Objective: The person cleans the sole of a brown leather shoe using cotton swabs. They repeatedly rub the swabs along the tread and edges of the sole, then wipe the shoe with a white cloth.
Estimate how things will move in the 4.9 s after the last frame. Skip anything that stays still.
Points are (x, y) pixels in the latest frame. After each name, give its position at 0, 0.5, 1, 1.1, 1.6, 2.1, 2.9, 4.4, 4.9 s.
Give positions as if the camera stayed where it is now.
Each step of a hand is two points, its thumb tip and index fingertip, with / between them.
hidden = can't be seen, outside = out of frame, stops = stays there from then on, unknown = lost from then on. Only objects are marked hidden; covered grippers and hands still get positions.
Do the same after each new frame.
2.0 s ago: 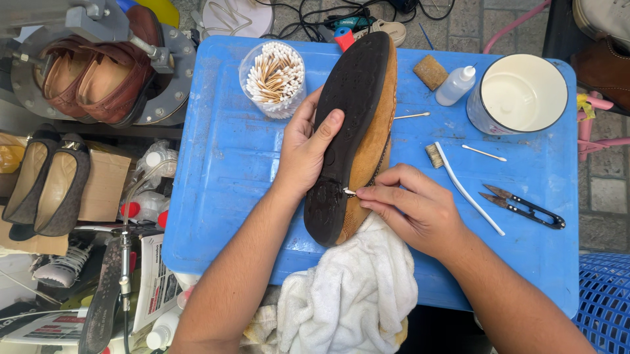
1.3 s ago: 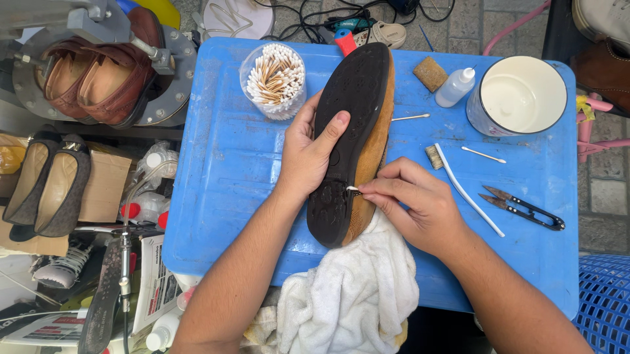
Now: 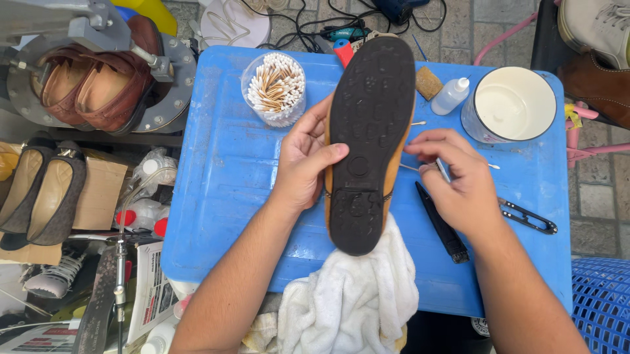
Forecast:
tan suede shoe with dark sole: (368, 146) (359, 121) (387, 134) (393, 140) (397, 154) (394, 157) (384, 161) (342, 213) (330, 194)
left hand: (344, 149)/(339, 95) (341, 153)/(313, 90) (338, 140)/(296, 85) (339, 141)/(298, 88) (319, 143)/(296, 97) (266, 121)/(292, 105) (245, 124)/(288, 110) (283, 259)/(270, 229) (356, 237)/(365, 180)
right hand: (424, 170)/(412, 153) (390, 224)/(393, 133) (472, 191)/(468, 132) (480, 189)/(474, 134) (506, 175)/(476, 139) (500, 174)/(469, 142) (490, 174)/(460, 137) (399, 184)/(390, 170) (400, 181)/(389, 165)

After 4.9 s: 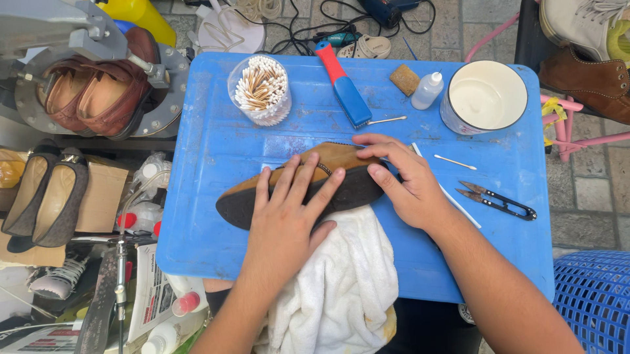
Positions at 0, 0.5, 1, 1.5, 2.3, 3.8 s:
tan suede shoe with dark sole: (307, 185) (307, 184) (304, 185) (303, 186) (308, 192) (274, 190)
left hand: (334, 225)/(338, 170) (331, 212)/(319, 171) (357, 209)/(353, 157) (344, 215)/(325, 193) (348, 227)/(331, 196) (299, 223)/(283, 183)
right hand: (371, 170)/(361, 156) (361, 213)/(347, 160) (362, 206)/(366, 159) (369, 218)/(361, 160) (376, 215)/(376, 194) (331, 224)/(318, 168)

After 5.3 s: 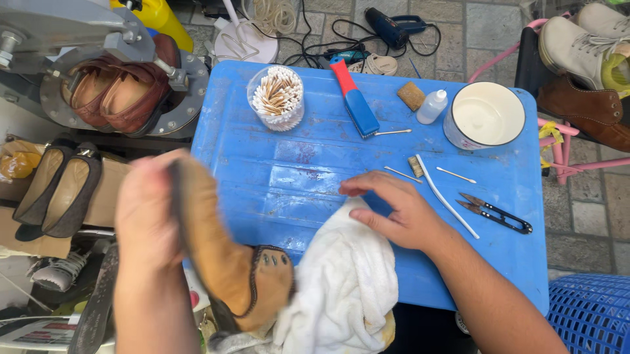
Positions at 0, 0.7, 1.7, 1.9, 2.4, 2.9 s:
tan suede shoe with dark sole: (226, 256) (294, 192) (314, 187) (317, 186) (313, 189) (303, 200)
white toothbrush: (442, 199) (442, 199) (436, 190) (427, 184) (502, 116) (497, 120)
left hand: (131, 166)/(192, 186) (368, 192)/(367, 177) (299, 215)/(282, 198) (304, 216)/(285, 203) (288, 199)/(281, 198) (272, 188)/(258, 168)
right hand: (353, 215)/(346, 187) (385, 171)/(367, 148) (438, 208)/(453, 199) (442, 203)/(452, 199) (512, 131)/(525, 126) (518, 126)/(516, 128)

